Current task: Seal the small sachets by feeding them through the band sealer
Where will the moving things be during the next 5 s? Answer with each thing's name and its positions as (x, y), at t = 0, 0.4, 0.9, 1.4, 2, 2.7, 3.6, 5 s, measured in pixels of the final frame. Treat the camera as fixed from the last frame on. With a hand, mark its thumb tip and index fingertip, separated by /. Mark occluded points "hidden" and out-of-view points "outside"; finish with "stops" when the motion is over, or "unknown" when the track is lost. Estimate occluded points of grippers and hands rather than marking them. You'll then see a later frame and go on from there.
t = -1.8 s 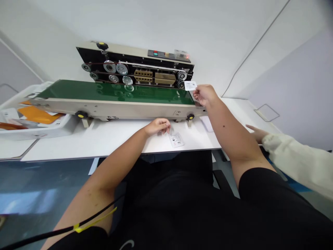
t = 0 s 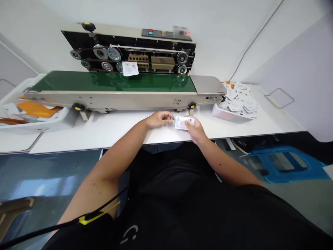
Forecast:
white printed sachet: (184, 123) (177, 114) (177, 115) (178, 114) (146, 95) (92, 64) stops
right hand: (184, 121)/(185, 118) (178, 119)/(179, 117) (180, 117)/(181, 119) (192, 110)/(188, 110) unknown

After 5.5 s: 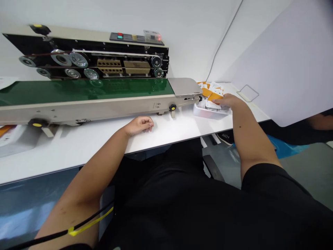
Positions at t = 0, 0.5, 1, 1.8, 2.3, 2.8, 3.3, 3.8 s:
bunch of white and orange sachets: (214, 98) (215, 98) (215, 99) hidden hidden (240, 83) (181, 110) (159, 120)
left hand: (154, 125)/(152, 127) (154, 125)/(152, 127) (154, 125)/(152, 127) (154, 124)/(151, 127) (155, 124)/(151, 127) (154, 124)/(152, 127) (163, 135)/(158, 112) (159, 129)/(156, 113)

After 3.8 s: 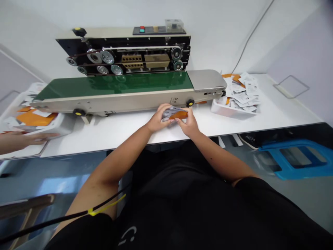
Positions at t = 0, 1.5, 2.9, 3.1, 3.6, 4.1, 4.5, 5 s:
bunch of white and orange sachets: (175, 114) (170, 116) (175, 121) (174, 121) (172, 124) stops
orange sachet: (202, 102) (196, 112) (238, 99) stops
white printed sachet: hidden (85, 123) (85, 123) (85, 123) (85, 123) (83, 124) (91, 131) (119, 137)
left hand: (174, 123)/(172, 107) (170, 120)/(171, 111) (176, 133)/(176, 112) (174, 134)/(176, 113) (166, 120)/(165, 115) (88, 131)/(79, 121) (98, 138)/(92, 131) (112, 135)/(111, 134)
right hand: (176, 119)/(180, 110) (191, 123)/(192, 110) (176, 130)/(175, 114) (180, 128)/(177, 114) (177, 136)/(174, 118) (178, 136)/(174, 118) (177, 136)/(173, 120) (177, 141)/(172, 122)

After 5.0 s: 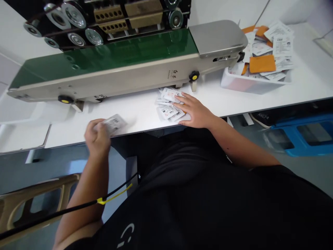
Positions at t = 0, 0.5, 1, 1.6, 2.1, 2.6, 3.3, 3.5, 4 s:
bunch of white and orange sachets: (172, 106) (172, 106) (172, 106) (172, 106) (172, 106) (169, 109) (163, 111) stops
white printed sachet: (112, 125) (189, 102) (192, 97) (275, 59) (261, 66) (250, 72) stops
white printed sachet: hidden hidden hidden hidden hidden hidden (165, 85) (168, 90) (197, 16)
left hand: (105, 123)/(104, 122) (180, 105)/(177, 104) (49, 125)/(21, 123) unknown
right hand: (178, 125)/(171, 104) (193, 101)/(189, 109) (196, 98)/(200, 96) (282, 58)/(283, 58) (244, 68)/(245, 64) (173, 113)/(168, 103) (173, 103)/(171, 95) (171, 92)/(170, 90) (202, 12)/(201, 16)

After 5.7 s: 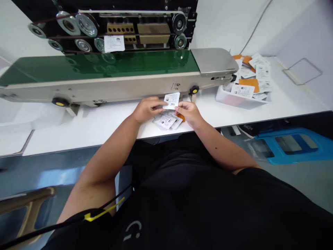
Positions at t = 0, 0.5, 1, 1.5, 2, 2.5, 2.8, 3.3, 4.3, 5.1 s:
white printed sachet: (171, 101) (169, 100) (171, 105) (169, 107) (166, 102) (198, 32) (188, 35) (166, 39) (106, 44) (106, 44)
left hand: (167, 111)/(167, 103) (164, 104)/(165, 103) (164, 106)/(164, 104) (161, 107)/(163, 100) (162, 104)/(162, 108) (161, 104)/(163, 105) (162, 106)/(164, 107) (163, 108)/(164, 110) (162, 108)/(162, 111) (164, 116)/(168, 105)
right hand: (173, 106)/(175, 110) (174, 107)/(173, 105) (182, 103)/(177, 99) (167, 105)/(169, 101) (166, 111)/(164, 92) (205, 31)/(203, 36) (193, 46)/(193, 40) (172, 48)/(169, 44) (128, 55)/(136, 65) (172, 131)/(168, 121)

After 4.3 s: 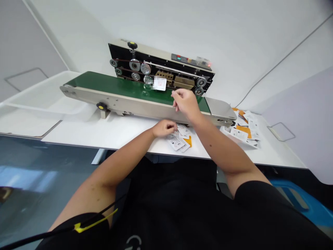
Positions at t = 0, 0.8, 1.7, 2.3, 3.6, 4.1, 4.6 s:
white printed sachet: hidden (184, 131) (183, 131) (180, 123) (190, 131) (200, 126) (208, 90)
left hand: (178, 130)/(176, 132) (175, 138)/(180, 129) (176, 132)/(179, 128) (176, 120)/(175, 120) (181, 133)/(179, 130) (179, 132)/(179, 132) (178, 133)/(177, 135)
right hand: (170, 92)/(172, 98) (181, 151)/(179, 142) (178, 152)/(175, 145) (178, 153)/(177, 140) (196, 135)/(196, 138) (208, 125)/(209, 130) (210, 90)/(212, 91)

